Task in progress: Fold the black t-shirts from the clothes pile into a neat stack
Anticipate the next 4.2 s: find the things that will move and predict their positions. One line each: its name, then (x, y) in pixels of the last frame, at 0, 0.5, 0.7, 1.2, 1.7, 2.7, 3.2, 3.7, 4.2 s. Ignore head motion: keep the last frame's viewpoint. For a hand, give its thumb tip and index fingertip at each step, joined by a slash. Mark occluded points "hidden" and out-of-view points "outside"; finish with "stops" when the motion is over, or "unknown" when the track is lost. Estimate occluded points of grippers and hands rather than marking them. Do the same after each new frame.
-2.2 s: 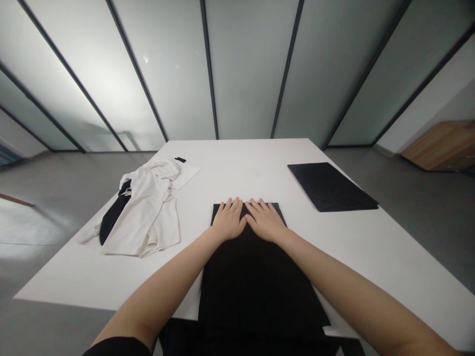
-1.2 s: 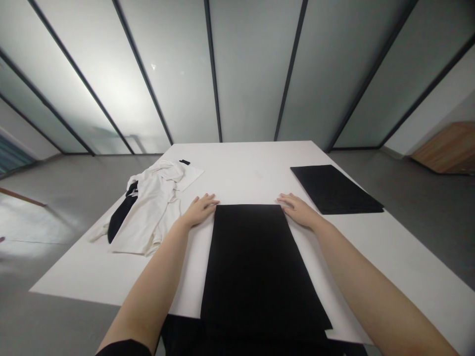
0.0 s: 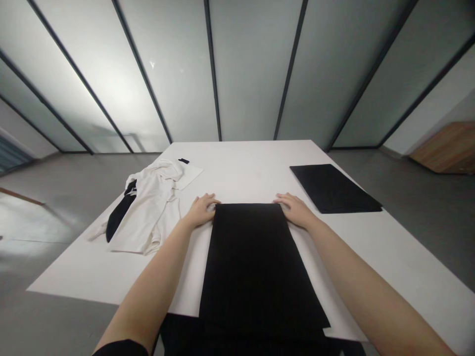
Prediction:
folded black t-shirt: (255, 261) (255, 261) (255, 260) (255, 258) (255, 259) (255, 259) (256, 254) (255, 240) (252, 229)
right hand: (277, 208)/(272, 204) (275, 207)/(271, 205) (276, 205)/(272, 204) (280, 199)/(272, 197) (275, 200)/(272, 199) (275, 210)/(269, 211) (275, 202)/(269, 196) (274, 200)/(267, 200) (275, 206)/(269, 206)

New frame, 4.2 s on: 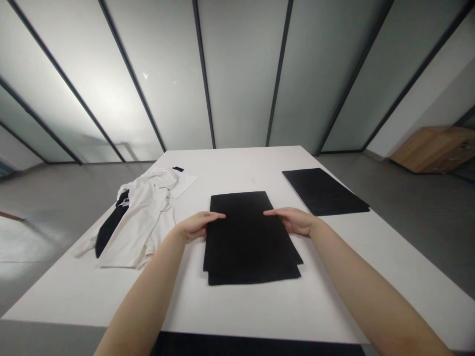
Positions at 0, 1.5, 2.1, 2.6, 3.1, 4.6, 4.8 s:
left hand: (220, 215)/(223, 215) (206, 207)/(210, 200) (201, 241)/(202, 245) (224, 180)/(230, 177) unknown
right hand: (270, 211)/(264, 212) (281, 213)/(274, 206) (279, 202)/(277, 195) (259, 177)/(257, 172) (237, 193)/(239, 185) (276, 208)/(283, 214) (274, 202)/(275, 204)

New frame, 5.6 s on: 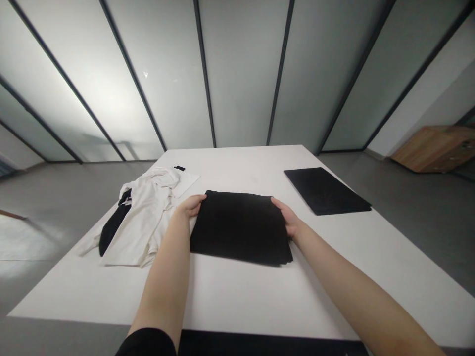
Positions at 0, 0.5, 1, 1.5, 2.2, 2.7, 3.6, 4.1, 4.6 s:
folded black t-shirt: (241, 226) (242, 201) (323, 170) (327, 187) (325, 192) stops
white t-shirt: (147, 215) (147, 215) (147, 215) (147, 215) (147, 215) (147, 215) (147, 215) (145, 214) (201, 221)
left hand: (209, 199)/(214, 198) (199, 190)/(206, 192) (199, 189)/(207, 192) (200, 189)/(207, 191) (201, 190)/(207, 191) (201, 191)/(206, 191) (188, 192)/(181, 189) (182, 196)/(175, 194) (220, 186)/(216, 197)
right hand: (267, 201)/(257, 209) (270, 172)/(262, 174) (363, 172)/(350, 160) (329, 196)/(330, 189) (309, 211)/(315, 222) (297, 203)/(303, 193) (298, 207)/(300, 198) (296, 205)/(297, 197) (288, 207)/(284, 201)

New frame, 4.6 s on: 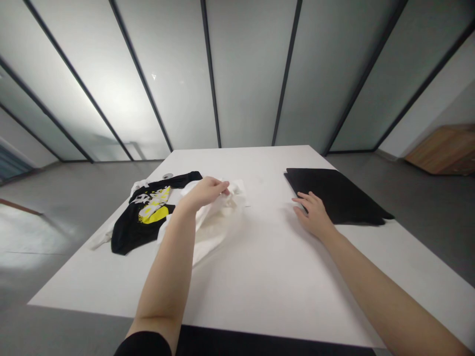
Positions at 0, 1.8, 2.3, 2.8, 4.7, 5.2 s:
white t-shirt: (209, 220) (255, 220) (251, 224) (247, 227) (270, 225) (265, 223)
left hand: (227, 185)/(223, 197) (242, 188)/(243, 188) (221, 202)/(212, 189) (214, 204)/(210, 199) (258, 220)/(251, 203) (226, 218)/(231, 204)
right hand: (295, 207)/(291, 202) (303, 208)/(301, 206) unknown

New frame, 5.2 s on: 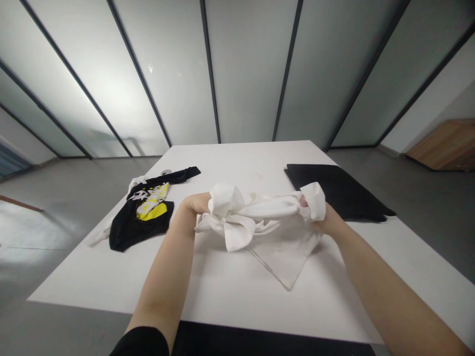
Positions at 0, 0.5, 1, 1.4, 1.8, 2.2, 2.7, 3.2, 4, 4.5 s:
white t-shirt: (263, 222) (257, 222) (255, 239) (250, 212) (252, 212) (247, 214) (242, 212) (241, 203) (244, 239) (244, 248)
left hand: (223, 215)/(229, 202) (208, 170)/(210, 172) (186, 172)/(200, 175) (210, 188)/(202, 183) (229, 199)/(222, 191) (212, 198)/(212, 191) (213, 205)/(206, 214) (214, 206)/(212, 197) (210, 240)/(210, 223) (233, 192)/(229, 192)
right hand: (296, 214)/(299, 207) (310, 190)/(301, 193) unknown

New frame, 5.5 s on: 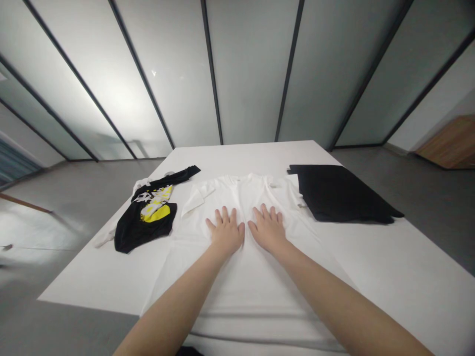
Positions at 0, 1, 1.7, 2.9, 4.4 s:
white t-shirt: (246, 247) (244, 262) (245, 256) (258, 256) (249, 259)
left hand: (242, 225)/(234, 209) (219, 240)/(213, 225) (238, 207)/(229, 197) (213, 200)/(207, 194) (217, 211)/(209, 204)
right hand: (250, 222)/(253, 209) (265, 236)/(266, 221) (245, 206)/(253, 194) (332, 172)/(333, 165) (262, 210)/(274, 196)

